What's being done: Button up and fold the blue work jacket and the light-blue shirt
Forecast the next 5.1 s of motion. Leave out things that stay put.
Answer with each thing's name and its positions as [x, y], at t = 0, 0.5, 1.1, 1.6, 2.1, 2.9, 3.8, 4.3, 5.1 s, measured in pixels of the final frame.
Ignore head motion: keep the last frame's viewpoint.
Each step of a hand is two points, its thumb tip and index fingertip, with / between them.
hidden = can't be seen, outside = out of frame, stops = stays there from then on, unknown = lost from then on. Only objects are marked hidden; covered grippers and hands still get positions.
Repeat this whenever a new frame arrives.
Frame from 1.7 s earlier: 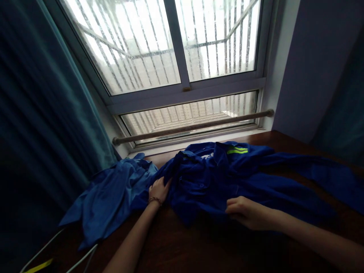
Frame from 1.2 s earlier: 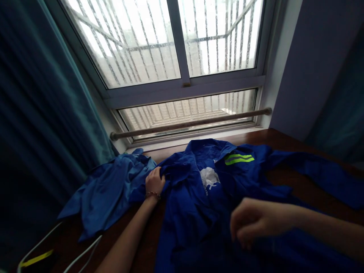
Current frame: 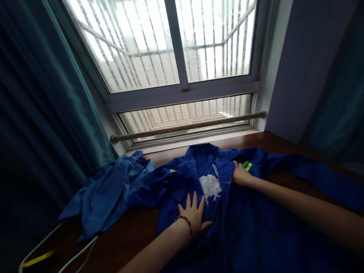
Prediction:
blue work jacket with reflective stripes: [222, 211] [222, 206] [220, 206] [221, 204] [222, 204] [217, 206] stops
left hand: [210, 222]/[205, 197] [203, 195]/[194, 193] [176, 174]/[173, 163] [188, 163]/[185, 167] [208, 164]/[210, 160] [201, 168]/[198, 164] [207, 165]/[204, 165] [211, 176]/[209, 173] [206, 169]/[201, 170]
right hand: [231, 176]/[228, 169] [226, 163]/[227, 158] [227, 165]/[224, 164] [225, 162]/[222, 161] [224, 154]/[220, 156] unknown

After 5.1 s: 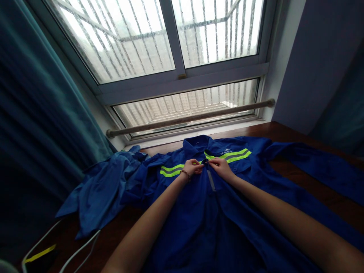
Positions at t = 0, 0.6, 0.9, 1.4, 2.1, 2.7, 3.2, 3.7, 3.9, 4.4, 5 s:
blue work jacket with reflective stripes: [216, 203] [212, 201] [212, 202] [212, 201] [213, 202] [213, 202] [213, 203] [214, 205] [216, 205] [216, 202] [214, 193]
left hand: [206, 165]/[201, 166] [205, 168]/[202, 168] [205, 170]/[203, 169] [204, 168]/[203, 168] [204, 167]/[200, 164] [205, 170]/[200, 157] [205, 169]/[199, 157] [203, 166]/[201, 155] [204, 165]/[203, 155] [211, 193]/[210, 192] [211, 174]/[209, 175]
right hand: [210, 162]/[207, 163] [207, 167]/[204, 168] [207, 167]/[204, 167] [207, 167]/[203, 167] [206, 169]/[206, 167] [206, 167]/[206, 167] [208, 169]/[208, 162] [213, 192]/[215, 187] [219, 194]/[218, 188] [219, 190]/[218, 191] [215, 166]/[212, 169]

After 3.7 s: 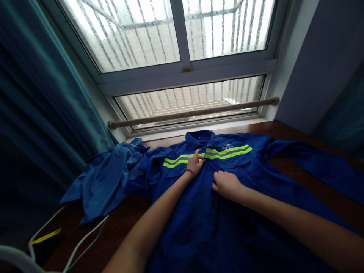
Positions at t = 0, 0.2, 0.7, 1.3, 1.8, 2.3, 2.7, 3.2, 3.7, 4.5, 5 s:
blue work jacket with reflective stripes: [215, 197] [216, 198] [217, 195] [215, 186] [216, 185] [214, 186] [214, 186] [214, 186] [214, 186] [214, 186] [216, 184]
left hand: [205, 160]/[203, 150] [205, 159]/[205, 150] [212, 186]/[212, 185] [212, 168]/[211, 169] [210, 168]/[208, 167] [210, 169]/[207, 169] [211, 170]/[208, 170] [211, 168]/[205, 168] [212, 170]/[204, 166] [208, 167]/[207, 159] [205, 176]/[205, 157]
right hand: [215, 185]/[216, 180] [220, 187]/[219, 182] [220, 183]/[219, 184] [217, 161]/[214, 163] [220, 168]/[212, 167] [216, 167]/[211, 167] [213, 171]/[212, 172] [212, 174]/[214, 175] [210, 173]/[214, 174] [216, 183]/[218, 182] [220, 184]/[221, 183]

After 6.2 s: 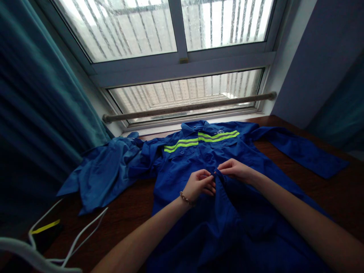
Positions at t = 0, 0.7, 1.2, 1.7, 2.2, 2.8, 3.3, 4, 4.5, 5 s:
blue work jacket with reflective stripes: [213, 175] [214, 176] [214, 176] [213, 175] [213, 174] [212, 172] [211, 163] [210, 167] [207, 172] [208, 175]
left hand: [216, 177]/[213, 179] [217, 182]/[214, 182] [218, 182]/[213, 182] [211, 180]/[206, 178] [215, 185]/[208, 177] [203, 170]/[194, 160] [196, 153]/[191, 146] [171, 223]/[174, 226] [144, 208]/[149, 211] [182, 249]/[176, 252]
right hand: [219, 173]/[217, 175] [218, 180]/[216, 181] [217, 182]/[217, 183] [215, 184]/[214, 183] [212, 176]/[219, 184] [221, 167]/[222, 156] [225, 193]/[225, 182] [237, 180]/[237, 176] [258, 153]/[253, 154] [243, 257]/[234, 234]

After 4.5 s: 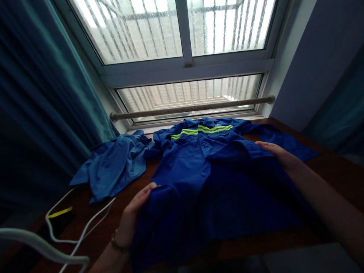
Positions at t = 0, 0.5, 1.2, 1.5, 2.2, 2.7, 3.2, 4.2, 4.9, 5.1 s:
left hand: [155, 191]/[159, 195] [187, 225]/[182, 230] [201, 225]/[214, 213] [210, 222]/[212, 227] [209, 183]/[210, 180] [208, 173]/[209, 171] [208, 175]/[209, 175] [210, 170]/[207, 170] stops
right hand: [254, 147]/[250, 149] [239, 235]/[232, 217] [258, 179]/[243, 188] [249, 189]/[237, 211] [212, 190]/[217, 185] [210, 176]/[216, 174] [216, 179]/[220, 179] [214, 169]/[213, 168] [213, 170]/[211, 170] [213, 170]/[212, 171]

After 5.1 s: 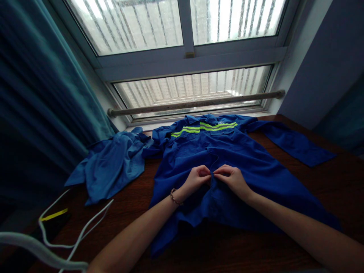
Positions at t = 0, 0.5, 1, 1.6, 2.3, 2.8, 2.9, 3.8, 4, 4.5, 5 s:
left hand: [214, 177]/[211, 175] [213, 174]/[209, 171] [212, 176]/[206, 169] [212, 177]/[209, 168] [209, 174]/[208, 164] [209, 175]/[208, 165] [207, 171]/[204, 163] [216, 189]/[215, 188] [215, 185]/[213, 181] [213, 180]/[211, 176] [213, 183]/[210, 180]
right hand: [216, 175]/[215, 175] [213, 179]/[216, 177] [212, 180]/[217, 175] [214, 175]/[222, 184] [211, 201]/[211, 202] [209, 197]/[212, 200] [212, 180]/[214, 187] [215, 177]/[215, 184] [216, 176]/[217, 185] [219, 174]/[216, 177] [215, 178]/[213, 179]

